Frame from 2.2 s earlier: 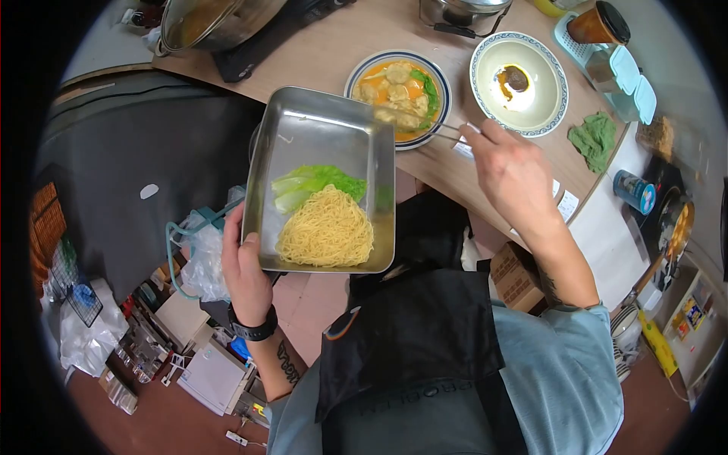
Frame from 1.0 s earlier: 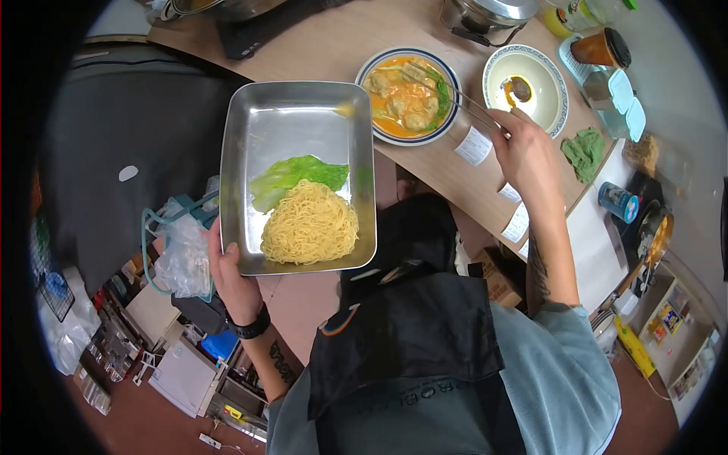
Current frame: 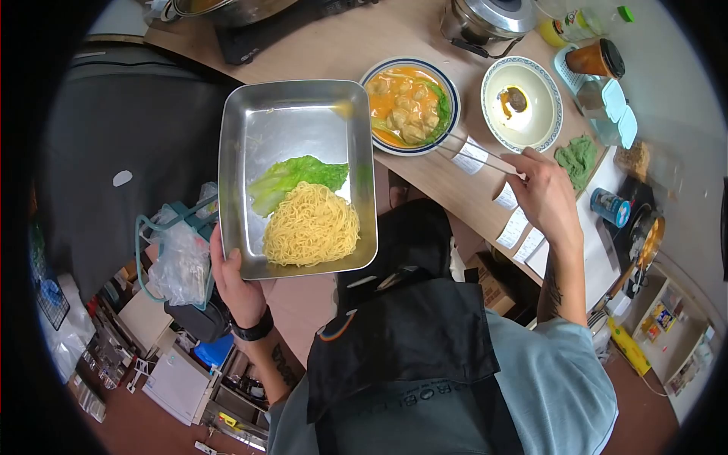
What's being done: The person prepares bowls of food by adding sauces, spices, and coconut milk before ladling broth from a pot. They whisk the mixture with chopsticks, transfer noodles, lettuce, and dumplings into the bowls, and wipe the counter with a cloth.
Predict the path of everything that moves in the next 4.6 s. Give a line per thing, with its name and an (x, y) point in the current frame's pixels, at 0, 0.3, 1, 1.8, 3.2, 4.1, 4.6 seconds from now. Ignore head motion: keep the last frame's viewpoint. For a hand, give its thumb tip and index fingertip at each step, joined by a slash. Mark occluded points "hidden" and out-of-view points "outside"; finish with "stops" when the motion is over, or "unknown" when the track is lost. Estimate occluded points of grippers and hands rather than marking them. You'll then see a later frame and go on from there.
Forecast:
rectangular steel tray: (298, 179) (297, 177) (296, 178) (295, 177) (582, 276) stops
long metal tongs: (475, 155) (466, 152) (421, 105) (423, 133) (590, 309) (588, 303) (588, 303)
large bowl with patterned rim: (521, 105) (521, 105) (521, 105) (521, 105) (521, 105) (528, 102) (632, 235)
steel ladle: hidden hidden hidden hidden (639, 261) (642, 258) (663, 272)
clump of yellow noodles: (311, 226) (309, 226) (310, 228) (311, 229) (569, 291) stops
green lettuce leaf: (296, 179) (294, 176) (293, 179) (291, 178) (556, 258) stops
left hand: (229, 252)/(225, 220) (226, 250)/(223, 218) (228, 255)/(218, 225) (226, 255)/(219, 223) (555, 287)/(552, 265) (503, 132)/(498, 108) (609, 253)/(611, 221)
right hand: (511, 175)/(504, 158) (502, 172)/(495, 155) (474, 131)/(468, 117) (479, 155)/(471, 145) (566, 320)/(575, 314) (640, 278)/(640, 270) (660, 289)/(660, 282)

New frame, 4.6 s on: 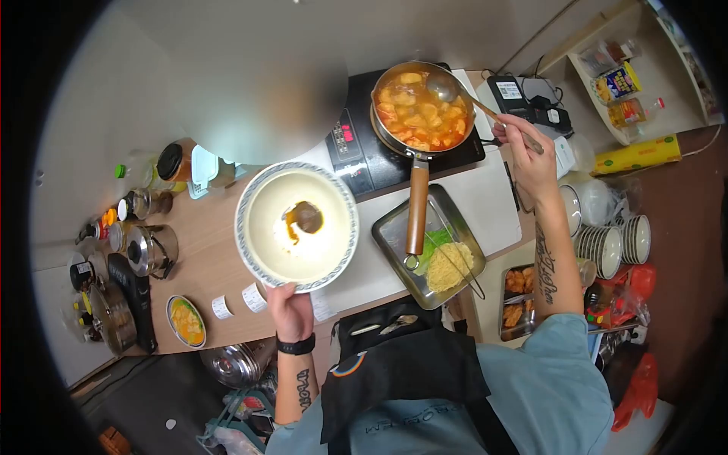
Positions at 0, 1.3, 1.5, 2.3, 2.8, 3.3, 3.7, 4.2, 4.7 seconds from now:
large bowl with patterned rim: (296, 226) (356, 177) (353, 178) (355, 175) stops
steel ladle: (480, 106) (442, 140) (436, 153) (485, 106) (465, 122) (451, 127) (479, 107) (474, 109) (448, 136)
left hand: (287, 286)/(274, 252) (344, 222)/(323, 194) (342, 222)/(320, 194) (343, 223)/(319, 192) (345, 220)/(321, 193) (346, 221)/(323, 192) stops
right hand: (509, 124)/(498, 118) (514, 129)/(493, 131) (497, 164)/(480, 156) (523, 112)/(511, 109) (542, 119)/(523, 118) (522, 162)/(507, 152) (509, 117)/(498, 111) (542, 111)/(526, 110) (523, 156)/(504, 149)

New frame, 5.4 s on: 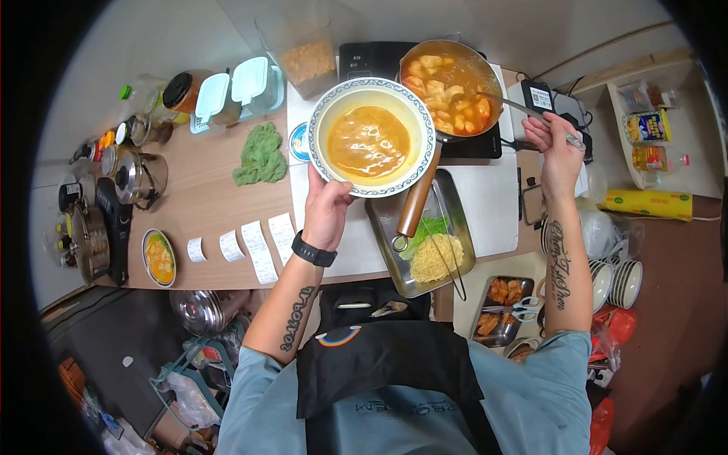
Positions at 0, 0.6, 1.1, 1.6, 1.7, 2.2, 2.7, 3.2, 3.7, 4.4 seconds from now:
long metal tongs: (449, 264) (449, 264) (449, 264) (449, 264) (449, 264) (449, 264) (449, 264) (435, 241) (399, 292) (195, 190)
large bowl with patterned rim: (371, 138) (372, 137) (369, 137) (372, 140) (374, 139) (367, 139) (303, 156) (223, 180) (210, 188) (192, 194)
steel ladle: (518, 106) (486, 111) (510, 102) (512, 110) (508, 112) (464, 124) (486, 102) (489, 134) hidden hidden
left hand: (343, 185)/(329, 147) (346, 183)/(331, 146) (341, 186)/(327, 147) (344, 187)/(330, 149) (345, 186)/(331, 149) (343, 188)/(324, 149) (285, 211)/(270, 176) (219, 227)/(208, 203) (213, 223)/(204, 208) (196, 226)/(190, 213)
right hand: (555, 119)/(543, 114) (558, 138)/(538, 129) (544, 136)/(533, 125) (575, 132)/(560, 126) (583, 135)/(565, 130) (545, 173)/(528, 157) (525, 142)/(518, 128) (452, 271)/(464, 264) (407, 330)/(410, 321) (211, 193)/(214, 185)

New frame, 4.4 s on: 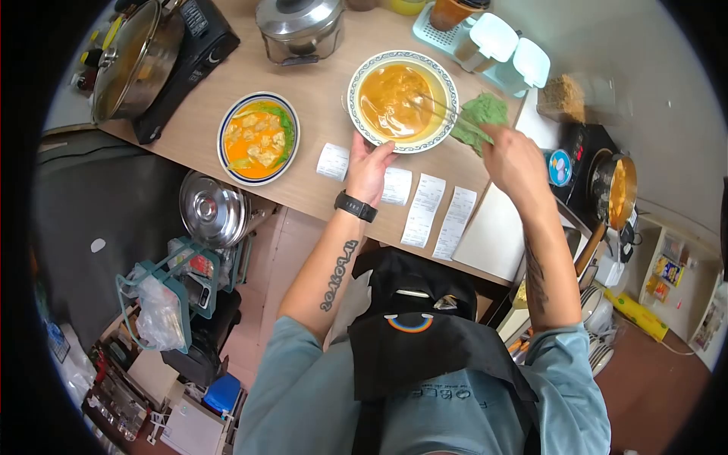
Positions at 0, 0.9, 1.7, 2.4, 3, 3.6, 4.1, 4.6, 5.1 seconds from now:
long metal tongs: (446, 113) (430, 113) (448, 133) (447, 129) (440, 115) (444, 125) (439, 115) (444, 115) (463, 126)
left hand: (391, 143)/(377, 119) (340, 246)/(343, 230) (333, 257)/(335, 245) (332, 260)/(335, 250) (340, 264)/(340, 253) (336, 263)/(335, 253) (343, 262)/(343, 252) (344, 268)/(344, 258) (343, 258)/(343, 249)
right hand: (488, 143)/(483, 133) (476, 143)/(470, 135) (489, 150)/(482, 145) (489, 147)/(482, 139) (482, 146)/(475, 139) (489, 155)/(483, 149) (485, 149)/(482, 147) (482, 143)/(478, 139) (495, 146)/(494, 143)

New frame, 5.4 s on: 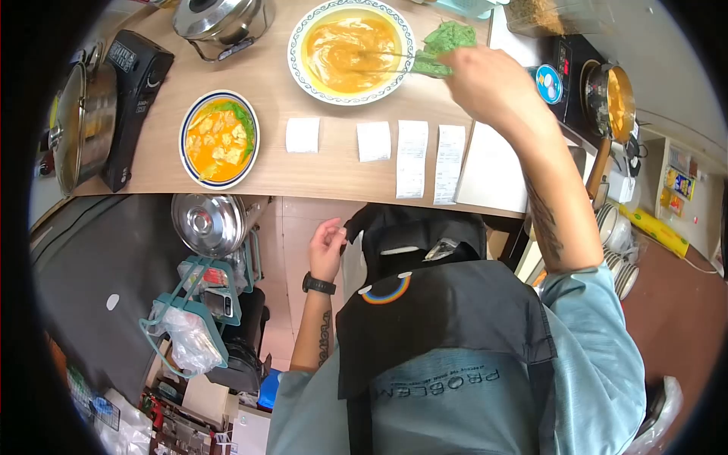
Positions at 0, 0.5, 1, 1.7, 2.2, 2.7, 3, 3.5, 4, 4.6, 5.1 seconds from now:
rectangular steel tray: hidden hidden hidden (571, 174) (571, 174) (571, 174) (571, 174) (571, 174) (571, 174) (571, 174) (584, 207)
long metal tongs: (404, 64) (383, 50) (384, 50) (385, 58) (383, 58) (378, 58) (382, 56) (388, 58) (394, 62) (470, 102) (583, 251)
clump of yellow noodles: hidden hidden hidden hidden hidden hidden hidden hidden hidden (588, 218) (604, 238)
green lettuce leaf: hidden hidden hidden hidden hidden hidden hidden hidden hidden (584, 197) (599, 217)
long paper receipt: (412, 159) (412, 159) (412, 159) (400, 178) (328, 158) (324, 162) (324, 162) (337, 143) (342, 139) stops
short paper receipt: (373, 141) (373, 141) (373, 141) (373, 141) (373, 141) (414, 137) (414, 143) (408, 149) stops
left hand: (345, 231)/(342, 220) (343, 231)/(340, 221) (327, 212)/(323, 203) (397, 228)/(404, 207) (338, 189)/(338, 169) (441, 165)/(421, 138) (412, 180)/(417, 157) (368, 172)/(361, 143) (329, 157)/(307, 130) (466, 209)/(463, 189) (540, 174)/(536, 151)
right hand: (470, 71)/(465, 69) (449, 66)/(444, 65) (450, 78)/(444, 76) (439, 69)/(438, 68) (442, 70)/(432, 62) (434, 72)/(431, 62) (438, 67)/(431, 61) (446, 66)/(442, 63) (459, 78)/(458, 81) (498, 161)/(498, 136) (587, 286)/(587, 274)

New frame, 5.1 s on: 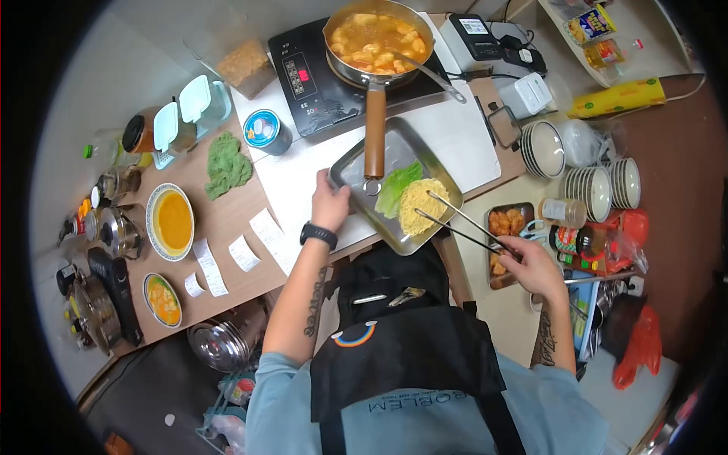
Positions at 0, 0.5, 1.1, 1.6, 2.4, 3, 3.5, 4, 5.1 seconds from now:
rectangular steel tray: (396, 185) (269, 281) (145, 306) (121, 305) (128, 308) (127, 323) (128, 337) (130, 336) (128, 324)
long metal tongs: (464, 224) (371, 244) (193, 264) (164, 245) (166, 214) (173, 220) (154, 213) (175, 221) (161, 219)
clump of yellow noodles: (422, 206) (283, 263) (139, 291) (118, 278) (133, 250) (141, 245) (130, 254) (146, 240) (150, 235)
green lettuce leaf: (397, 188) (262, 294) (123, 322) (101, 316) (110, 312) (109, 320) (114, 330) (116, 329) (111, 321)
left hand: (345, 190)/(333, 172) (266, 333)/(250, 318) (168, 343)/(160, 331) (143, 338)/(141, 331) (151, 346)/(147, 339) (152, 364)/(149, 353) (152, 380)/(150, 369) (154, 381)/(151, 370) (152, 369)/(149, 358)
right hand: (499, 263)/(498, 244) (427, 248)/(410, 225) (214, 273)/(204, 253) (178, 244)/(176, 237) (176, 208)/(175, 201) (181, 213)/(184, 208) (160, 211)/(161, 202) (184, 215)/(185, 206) (170, 219)/(170, 208)

